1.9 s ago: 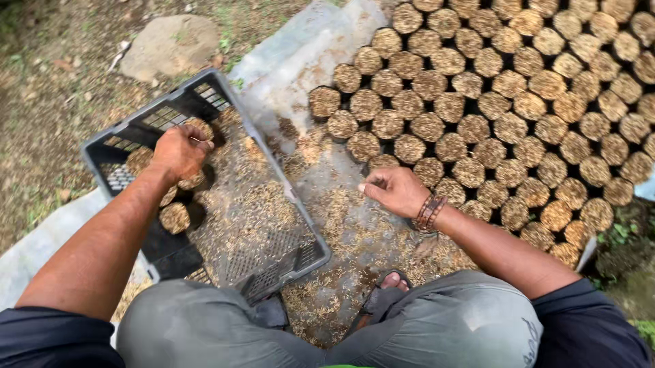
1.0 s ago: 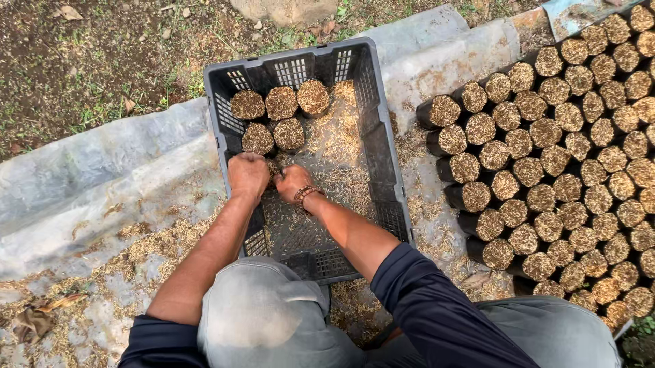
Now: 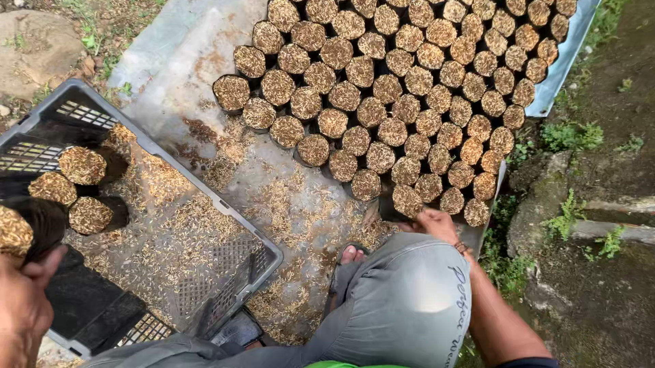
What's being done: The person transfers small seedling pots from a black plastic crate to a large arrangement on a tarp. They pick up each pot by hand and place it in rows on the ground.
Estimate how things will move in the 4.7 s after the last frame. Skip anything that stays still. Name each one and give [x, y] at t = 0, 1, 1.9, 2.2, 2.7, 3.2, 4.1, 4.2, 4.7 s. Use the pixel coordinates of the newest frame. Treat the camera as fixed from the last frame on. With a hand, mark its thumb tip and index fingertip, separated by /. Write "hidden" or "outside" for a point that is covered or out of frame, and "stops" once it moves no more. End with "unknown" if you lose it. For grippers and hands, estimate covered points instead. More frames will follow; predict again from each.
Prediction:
soil-filled black seedling pot: [407, 200] [390, 197] stops
soil-filled black seedling pot: [12, 233] [361, 197] [415, 214] [412, 214] [419, 212] [411, 209] stops
left hand: [25, 249]/[36, 242] [347, 206]/[339, 215] [369, 216]/[359, 213] [364, 216]/[359, 217] [375, 216]/[362, 221] [366, 219]/[359, 210] [60, 184]/[51, 190] [76, 218]/[76, 235] [83, 231]/[86, 240]
right hand: [413, 216]/[419, 227] [392, 226]/[385, 230] [415, 231]/[412, 236] [415, 227]/[414, 236] [400, 225]/[416, 238] [390, 222]/[408, 216] [354, 190]/[356, 183] [332, 178]/[333, 173] [170, 198]/[184, 199]

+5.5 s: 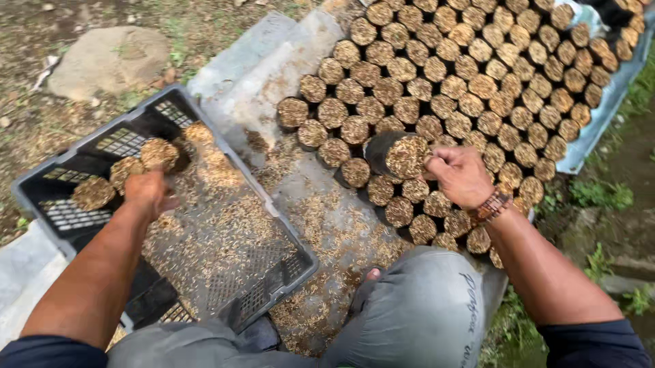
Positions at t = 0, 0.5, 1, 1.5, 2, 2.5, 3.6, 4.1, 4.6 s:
soil-filled black seedling pot: [406, 156] [479, 268] [451, 257] [458, 257] [468, 258] stops
soil-filled black seedling pot: [159, 154] [153, 145] [136, 126] [270, 125] [413, 182] [511, 285] [490, 268] [484, 280] [484, 280]
left hand: [162, 159]/[169, 175] [162, 158]/[169, 158] [128, 147]/[137, 150] [243, 140]/[246, 154] [395, 192]/[388, 203] [416, 219]/[413, 220] [374, 210]/[372, 212] [357, 203]/[350, 203] [388, 207]/[369, 213]
right hand: [431, 162]/[439, 180] [489, 280]/[483, 280] [452, 268]/[446, 273] [465, 242]/[455, 244] [409, 199]/[407, 206] [501, 297]/[499, 304] [487, 265]/[493, 283] [477, 270]/[460, 284] [444, 249]/[410, 256]

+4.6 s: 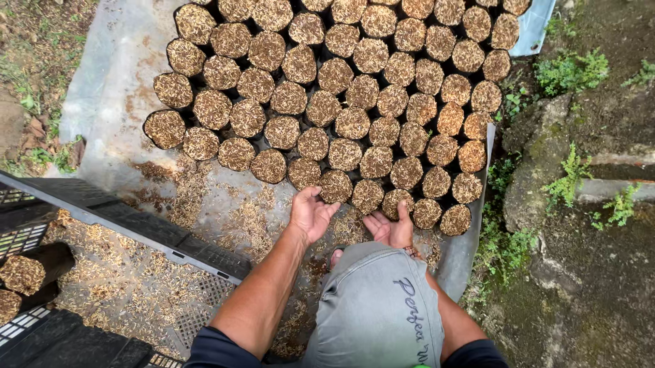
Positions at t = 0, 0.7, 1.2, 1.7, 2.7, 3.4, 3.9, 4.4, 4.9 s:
soil-filled black seedling pot: [21, 275] [21, 275] [21, 275] [16, 294] [53, 178] [164, 165] [118, 190] [113, 194] [113, 194]
soil-filled black seedling pot: [6, 306] [6, 306] [6, 306] [6, 306] [6, 306] [6, 306] [6, 306] [6, 306] [23, 304]
left hand: [320, 185]/[316, 190] [287, 195]/[288, 195] [46, 284]/[58, 278] [42, 304]/[53, 303] [19, 208]/[22, 215] [65, 283]/[75, 284] [70, 283]/[75, 282] [23, 308]/[53, 301] [36, 308]/[48, 306]
right hand: [405, 198]/[379, 212] [351, 222]/[349, 219] outside outside [86, 169]/[102, 180] [175, 160]/[183, 166] [148, 201]/[111, 185] [118, 182]/[109, 184] [114, 213]/[71, 193]

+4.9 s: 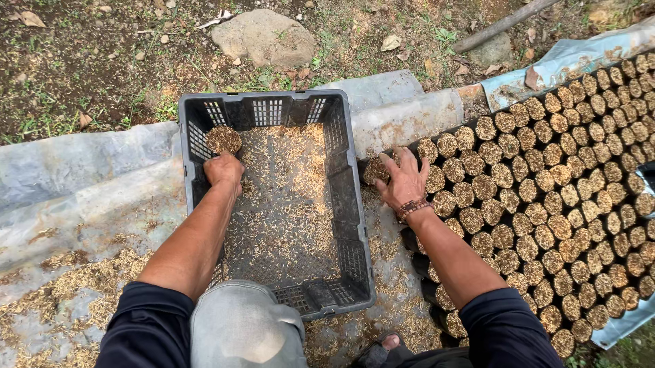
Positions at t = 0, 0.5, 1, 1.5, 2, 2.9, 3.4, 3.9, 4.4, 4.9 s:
soil-filled black seedling pot: [376, 170] [376, 170] [396, 203] [389, 204] [393, 192] [390, 193] [394, 198] [396, 196] stops
soil-filled black seedling pot: [223, 140] [330, 169] [383, 175] [393, 176] [384, 164] [395, 165] [393, 172] [404, 172] [417, 172] [462, 177]
left hand: [227, 151]/[233, 159] [316, 174]/[305, 189] [375, 192]/[359, 200] [358, 187]/[350, 184] [381, 170]/[368, 166] [376, 164]/[371, 166] [374, 170]/[370, 171] [385, 164]/[388, 152] [390, 164]/[381, 166] [410, 137]/[393, 116]
right hand: [377, 181]/[381, 152] [346, 214]/[336, 150] [397, 226]/[396, 192] [391, 220]/[394, 192] [393, 208]/[396, 224] [397, 204]/[392, 214] [400, 207]/[397, 218] [402, 204]/[398, 216] [405, 198]/[404, 216] [400, 186]/[392, 194]

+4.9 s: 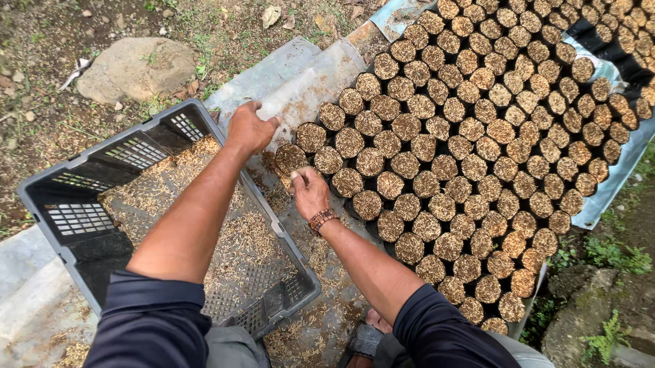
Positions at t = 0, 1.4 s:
black plastic crate: [174, 233] [178, 250]
left hand: [276, 122]/[254, 106] [109, 295]/[88, 305]
right hand: [295, 173]/[295, 182] [246, 212]/[250, 207]

